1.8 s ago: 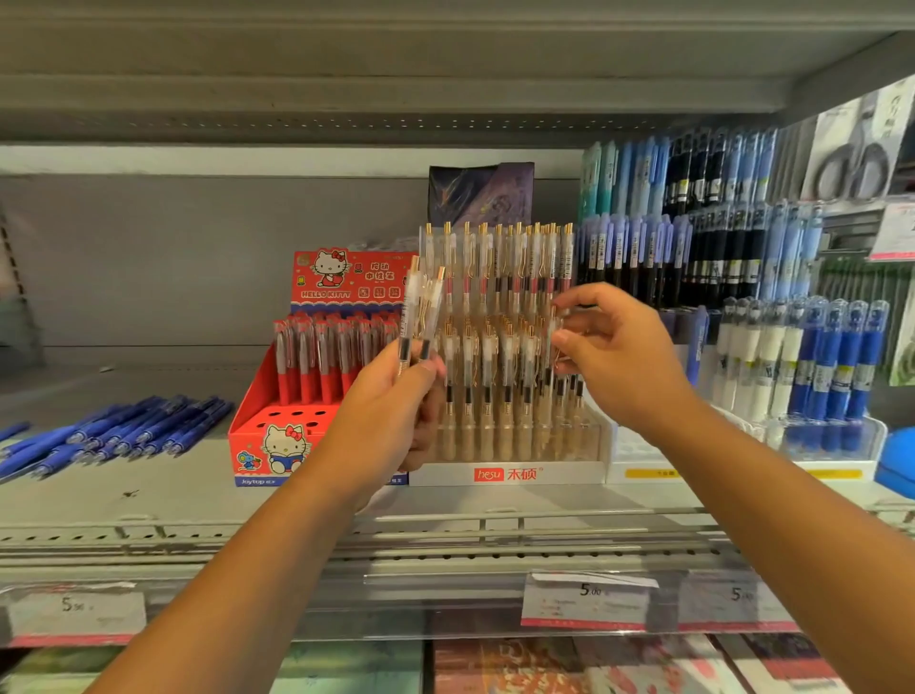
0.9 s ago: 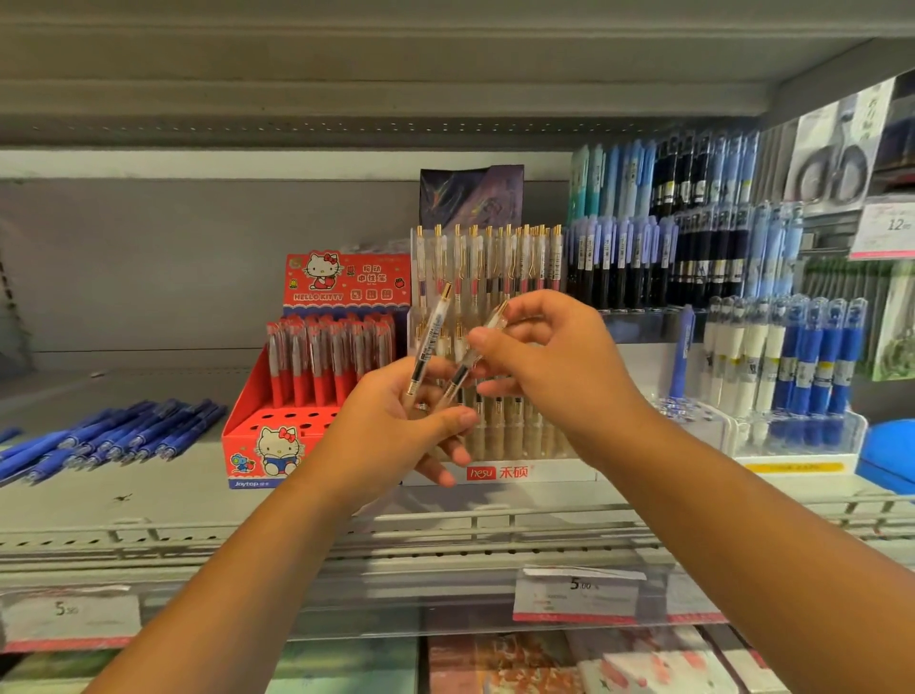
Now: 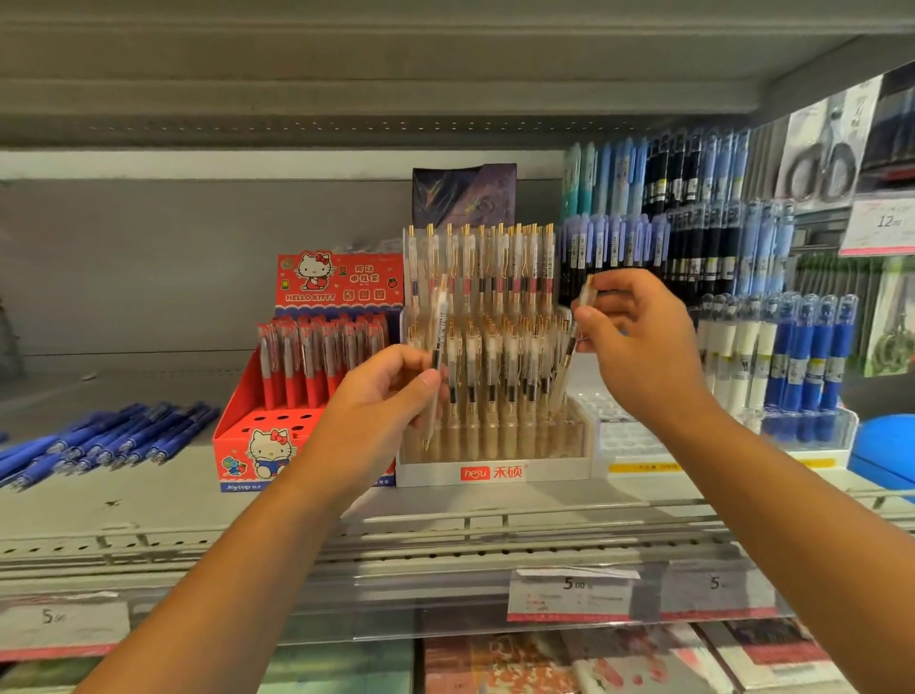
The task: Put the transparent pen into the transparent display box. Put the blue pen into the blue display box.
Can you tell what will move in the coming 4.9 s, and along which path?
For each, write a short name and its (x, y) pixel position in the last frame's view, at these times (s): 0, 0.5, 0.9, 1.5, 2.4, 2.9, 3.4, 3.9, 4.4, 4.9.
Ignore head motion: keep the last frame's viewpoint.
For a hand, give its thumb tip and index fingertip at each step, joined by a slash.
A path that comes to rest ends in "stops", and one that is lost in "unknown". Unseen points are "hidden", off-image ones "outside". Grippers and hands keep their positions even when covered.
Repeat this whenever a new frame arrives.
transparent pen with gold clip: (572, 341) (558, 362) hidden hidden hidden hidden hidden hidden hidden hidden
transparent pen with gold clip: (437, 358) (451, 377) (504, 377) (591, 353) (570, 377) (574, 387) hidden hidden hidden hidden
bunch of blue pens: (71, 442) (71, 442) (71, 442) (71, 442) (71, 442) (71, 442) (71, 442) (71, 442) (71, 442) (74, 463)
left hand: (434, 373)/(454, 381) (464, 411)/(462, 397) (500, 399)/(512, 402) (510, 397)/(481, 309) (509, 396)/(478, 309) (459, 370)/(447, 298) (70, 510)/(82, 456) outside outside (93, 438)/(34, 462)
right hand: (582, 306)/(589, 280) (543, 354)/(552, 333) (520, 334)/(526, 306) (599, 296)/(608, 279) (565, 348)/(578, 337) (567, 340)/(576, 310) (243, 514)/(233, 480) outside (78, 414)/(120, 414) (131, 419)/(145, 425)

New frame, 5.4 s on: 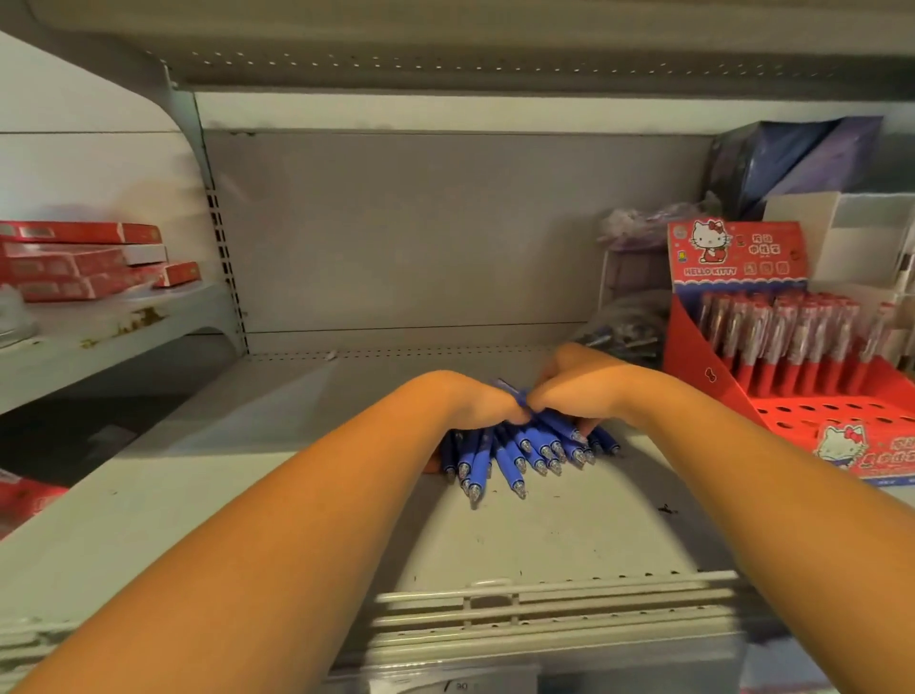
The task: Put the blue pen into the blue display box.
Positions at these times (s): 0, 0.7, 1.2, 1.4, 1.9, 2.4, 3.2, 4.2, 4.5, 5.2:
bunch of blue pens: (475, 458) (476, 460) (437, 432) (424, 420) (565, 287) outside outside outside outside outside
blue pen: (540, 411) (534, 388) (540, 375) (544, 368) (760, 303) hidden outside outside outside outside
left hand: (517, 418)/(496, 455) (508, 445)/(485, 447) (444, 438)/(462, 385) (438, 410)/(436, 368) (610, 302)/(615, 254) outside outside outside outside outside
right hand: (536, 408)/(545, 418) (521, 392)/(532, 399) (530, 393)/(540, 400) (533, 380)/(546, 386) (720, 316)/(711, 287) outside outside outside outside outside

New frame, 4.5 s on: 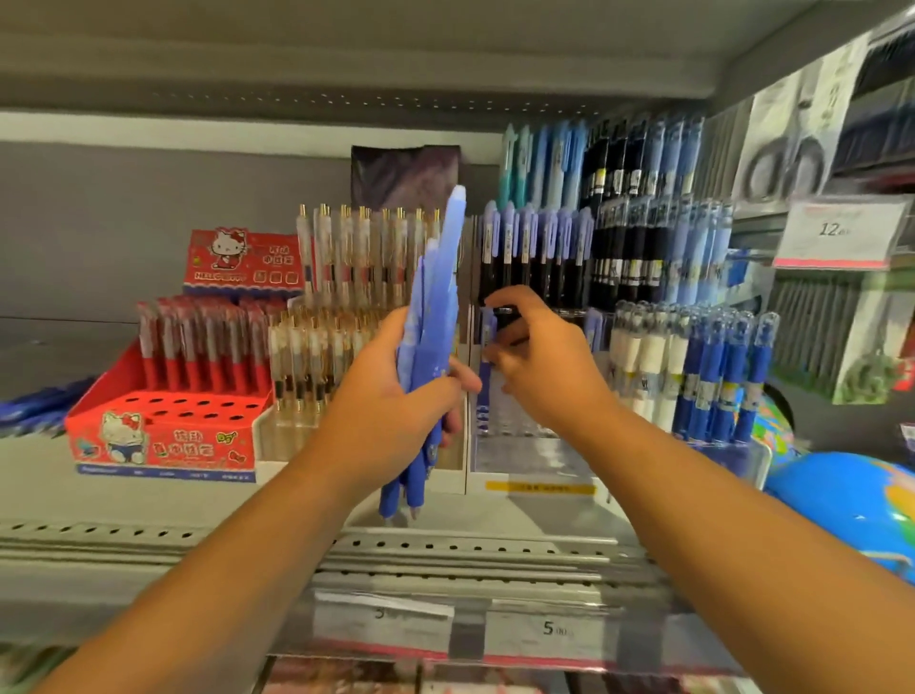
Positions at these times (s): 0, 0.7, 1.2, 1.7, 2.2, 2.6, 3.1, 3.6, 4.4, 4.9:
bunch of blue pens: (425, 358) (434, 361) (413, 359) (426, 356) (428, 361) (433, 366) (443, 374) (417, 369) (431, 372) (434, 372)
blue pen: hidden (430, 340) (465, 372) (522, 331) (521, 346) (503, 366) (503, 370) stops
blue pen: hidden hidden hidden hidden hidden hidden (478, 373) (517, 346) (532, 366) (523, 365)
left hand: (454, 378)/(462, 306) (471, 377)/(467, 314) (442, 368)/(444, 343) (446, 381)/(448, 351) (450, 377)/(454, 350) (461, 382)/(465, 354) (477, 385)/(481, 328) (449, 377)/(445, 370) (466, 378)/(458, 374) (469, 383)/(460, 380)
right hand: (496, 346)/(485, 302) (466, 357)/(460, 347) (496, 338)/(491, 324) (538, 295)/(565, 256) (525, 309)/(552, 272) (513, 349)/(511, 303) (474, 357)/(460, 346) (539, 299)/(539, 284) (535, 340)/(540, 308) (532, 355)/(531, 315)

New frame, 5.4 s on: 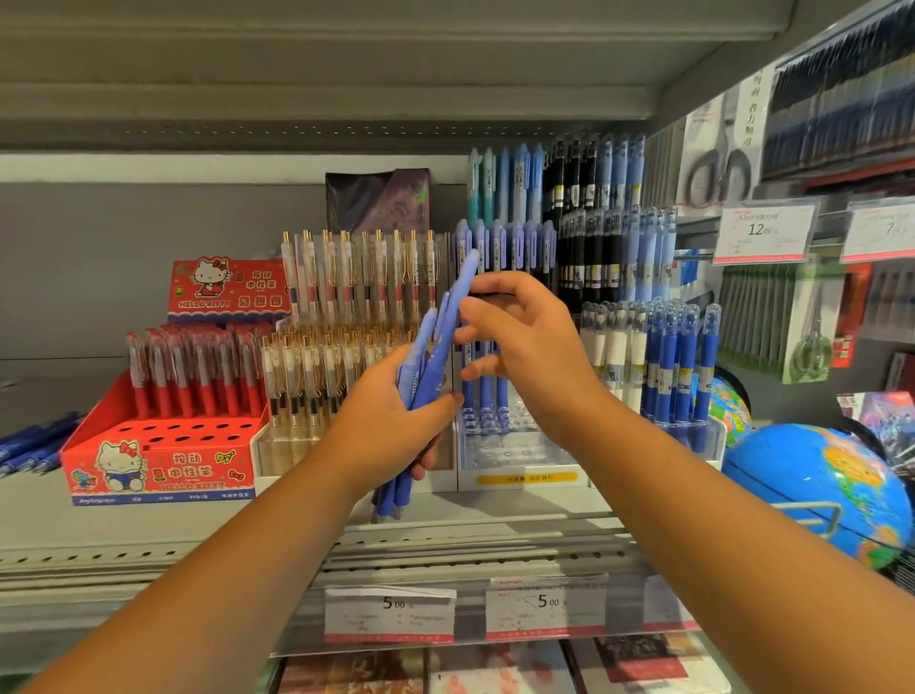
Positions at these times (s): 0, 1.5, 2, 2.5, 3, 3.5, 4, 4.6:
blue pen: (446, 336) (531, 346) (520, 357) (520, 363) (519, 371) stops
blue pen: hidden hidden hidden (441, 331) (480, 315) (549, 329) (535, 358) hidden
left hand: (455, 390)/(453, 357) (455, 385)/(443, 391) (456, 387)/(445, 391) (461, 387)/(453, 376) (465, 385)/(448, 378) (443, 365)/(452, 369) (442, 363)/(451, 364) (443, 357)/(437, 351)
right hand: (463, 302)/(464, 290) (543, 317)/(538, 278) (526, 357)/(520, 295) (453, 303)/(459, 274) (489, 284)/(496, 246) (554, 307)/(557, 249) (542, 338)/(535, 292) (482, 352)/(466, 325)

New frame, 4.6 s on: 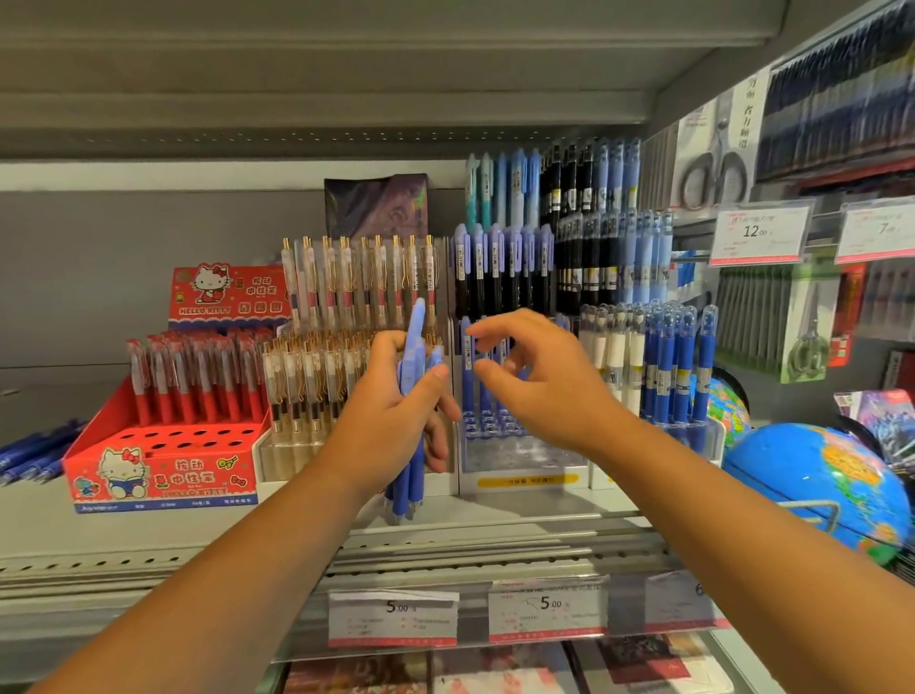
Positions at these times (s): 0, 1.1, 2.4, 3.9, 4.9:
blue pen: hidden (487, 352) (482, 340) hidden (466, 371)
blue pen: hidden hidden hidden (445, 361) (494, 363)
left hand: (443, 361)/(438, 356) (440, 357)/(441, 354) (431, 368)/(435, 372) (445, 368)/(455, 359) (419, 374)/(425, 376)
right hand: (481, 356)/(466, 329) (532, 311)/(537, 284) (512, 302)/(500, 270) (453, 350)/(441, 322) (513, 317)/(503, 295)

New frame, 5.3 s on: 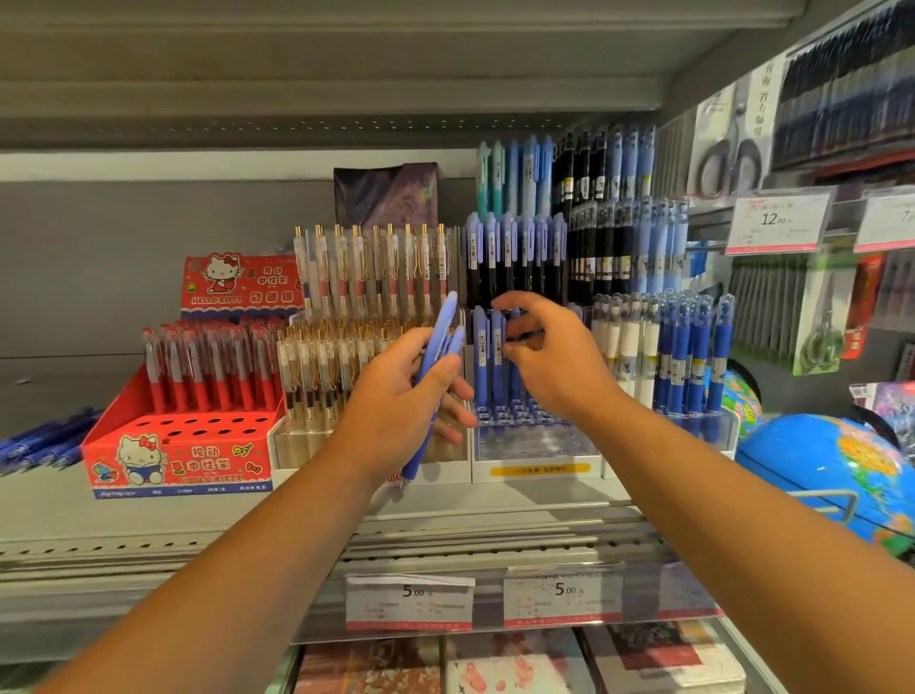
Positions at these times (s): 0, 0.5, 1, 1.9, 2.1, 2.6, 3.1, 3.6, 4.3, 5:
blue pen: hidden (452, 358) (488, 360) (520, 358) (517, 362) (518, 359) (518, 356) (518, 356) (518, 356) hidden
blue pen: hidden hidden (423, 345) (463, 389) (468, 394) (478, 406) (553, 330) (541, 354) (532, 347) hidden
left hand: (453, 356)/(467, 337) (463, 357)/(467, 336) (433, 342)/(430, 343) (453, 369)/(469, 374) (454, 376)/(474, 371) (474, 383)/(471, 377) (526, 473)/(523, 405) (497, 460)/(521, 404) (494, 443)/(512, 395) outside
right hand: (513, 340)/(492, 303) (461, 347)/(458, 328) (521, 299)/(528, 298) (521, 326)/(519, 298) (528, 335)/(513, 299) (451, 357)/(462, 336) (570, 273)/(574, 250) (544, 309)/(544, 287) (509, 366)/(518, 314) (29, 446)/(41, 423)

